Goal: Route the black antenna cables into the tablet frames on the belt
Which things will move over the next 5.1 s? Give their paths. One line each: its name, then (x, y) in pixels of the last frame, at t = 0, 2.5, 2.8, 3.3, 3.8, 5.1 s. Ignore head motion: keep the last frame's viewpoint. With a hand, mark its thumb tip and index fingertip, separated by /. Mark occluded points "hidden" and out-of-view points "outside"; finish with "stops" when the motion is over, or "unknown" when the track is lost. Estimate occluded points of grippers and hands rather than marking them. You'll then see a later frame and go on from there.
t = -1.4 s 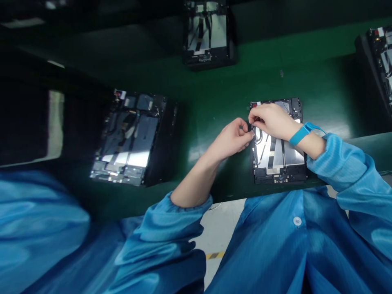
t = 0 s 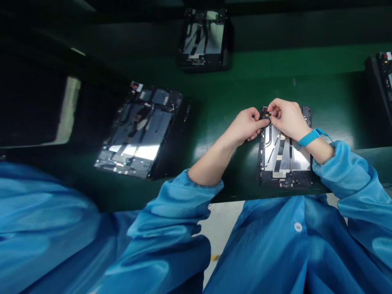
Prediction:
open tablet frame: (285, 147) hidden (136, 130) stops
open tablet frame: (203, 38) (250, 54) (291, 130) (292, 152) stops
left hand: (268, 122)/(259, 118) (243, 69)/(230, 63) (282, 145)/(271, 120) (270, 156)/(269, 151) (269, 154)/(272, 152) (267, 133)/(264, 128)
right hand: (275, 117)/(267, 114) (302, 112)/(309, 96) (311, 103)/(318, 91) (300, 122)/(297, 106) (294, 113)/(289, 114) (290, 132)/(283, 133)

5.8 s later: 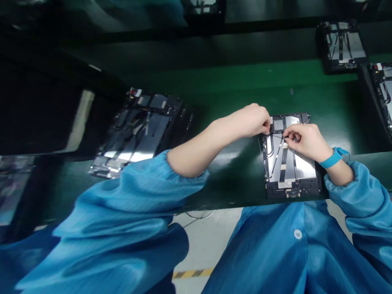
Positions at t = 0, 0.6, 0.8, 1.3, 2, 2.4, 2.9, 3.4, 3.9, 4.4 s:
left hand: (265, 131)/(265, 135) (278, 141)/(276, 136) (276, 141)/(278, 139) (299, 129)/(298, 132) (299, 129)/(299, 131) (306, 127)/(306, 128) (298, 125)/(299, 128) (271, 121)/(276, 114) (257, 149)/(264, 146) (271, 169)/(268, 144)
right hand: (290, 139)/(282, 139) (299, 130)/(289, 132) (302, 134)/(296, 132) (305, 131)/(306, 126) (309, 132)/(312, 125) (305, 124)/(312, 119) (304, 130)/(307, 122) (306, 125)/(310, 118) (269, 163)/(266, 164) (273, 150)/(271, 155)

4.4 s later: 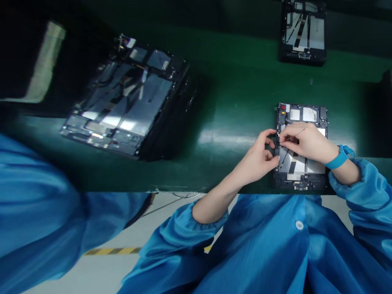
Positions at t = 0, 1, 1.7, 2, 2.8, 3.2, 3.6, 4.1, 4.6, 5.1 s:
open tablet frame: (301, 147) (297, 148) (294, 148) (295, 148) (296, 149) (166, 91) (121, 96) stops
open tablet frame: (304, 29) (304, 29) (304, 29) (304, 29) (304, 29) (304, 29) (304, 29) (303, 24) (302, 20) (290, 143)
left hand: (277, 159)/(277, 134) (274, 148)/(270, 132) (272, 139)/(270, 126) (274, 129)/(270, 113) (283, 132)/(278, 125) (143, 61)/(119, 18) (85, 46)/(74, 17) unknown
right hand: (283, 141)/(280, 145) (280, 128)/(274, 133) (279, 124)/(274, 127) (284, 117)/(278, 113) (309, 141)/(321, 119) (287, 138)/(288, 109) (292, 139)/(288, 122) (291, 138)/(285, 125) (299, 129)/(297, 119) (316, 117)/(318, 106)

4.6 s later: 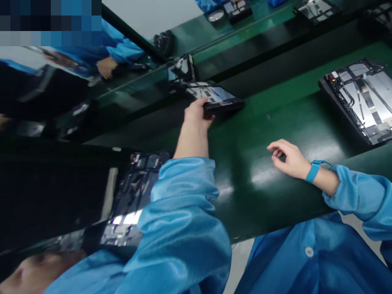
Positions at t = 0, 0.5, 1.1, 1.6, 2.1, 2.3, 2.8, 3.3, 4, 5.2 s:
open tablet frame: (213, 95) (272, 174) (279, 175) (277, 175) (273, 179) stops
left hand: (215, 92)/(206, 103) (263, 201)/(263, 195) (259, 171)/(264, 170) (258, 172)/(263, 171) (239, 188)/(240, 188) (243, 174)/(245, 168) (248, 170)/(246, 166) (248, 169)/(244, 166) (250, 172)/(244, 167) (246, 159)/(248, 165)
right hand: (274, 157)/(267, 151) (284, 140)/(281, 129) (269, 141)/(266, 141) (261, 145)/(257, 146) (262, 154)/(260, 161) (266, 160)/(263, 165) (269, 159)/(265, 163) (269, 163)/(263, 165) stops

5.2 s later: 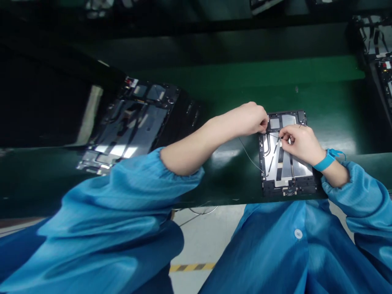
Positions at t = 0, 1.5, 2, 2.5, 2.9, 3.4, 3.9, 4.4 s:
left hand: (261, 128)/(261, 134) (294, 128)/(294, 130) (298, 124)/(298, 127) (295, 124)/(295, 127) (260, 137)/(265, 131) (251, 170)/(254, 172) (263, 168)/(257, 145) (265, 166)/(258, 149)
right hand: (286, 140)/(279, 138) (308, 129)/(309, 126) (300, 124)/(304, 118) (300, 128)/(303, 121) (310, 115)/(314, 110) (263, 166)/(257, 161) (269, 159)/(263, 161) (264, 145)/(260, 152)

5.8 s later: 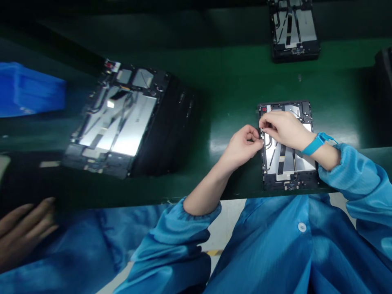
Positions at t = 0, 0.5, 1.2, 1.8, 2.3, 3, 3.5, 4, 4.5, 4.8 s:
open tablet frame: (288, 146) (287, 146) (288, 146) (290, 144) (217, 103) (116, 112) stops
open tablet frame: (295, 28) (295, 28) (295, 28) (295, 28) (295, 28) (295, 28) (299, 48) (302, 67) (298, 152) (297, 153)
left hand: (264, 145)/(257, 138) (262, 143)/(256, 134) (266, 125)/(255, 121) unknown
right hand: (268, 128)/(261, 132) (267, 126)/(260, 130) (272, 119)/(262, 117) (299, 129)/(306, 106) (286, 131)/(292, 102) (285, 123)/(286, 113) (284, 129)/(280, 117) (315, 100)/(316, 94) (300, 109)/(296, 102) (293, 106)/(295, 106)

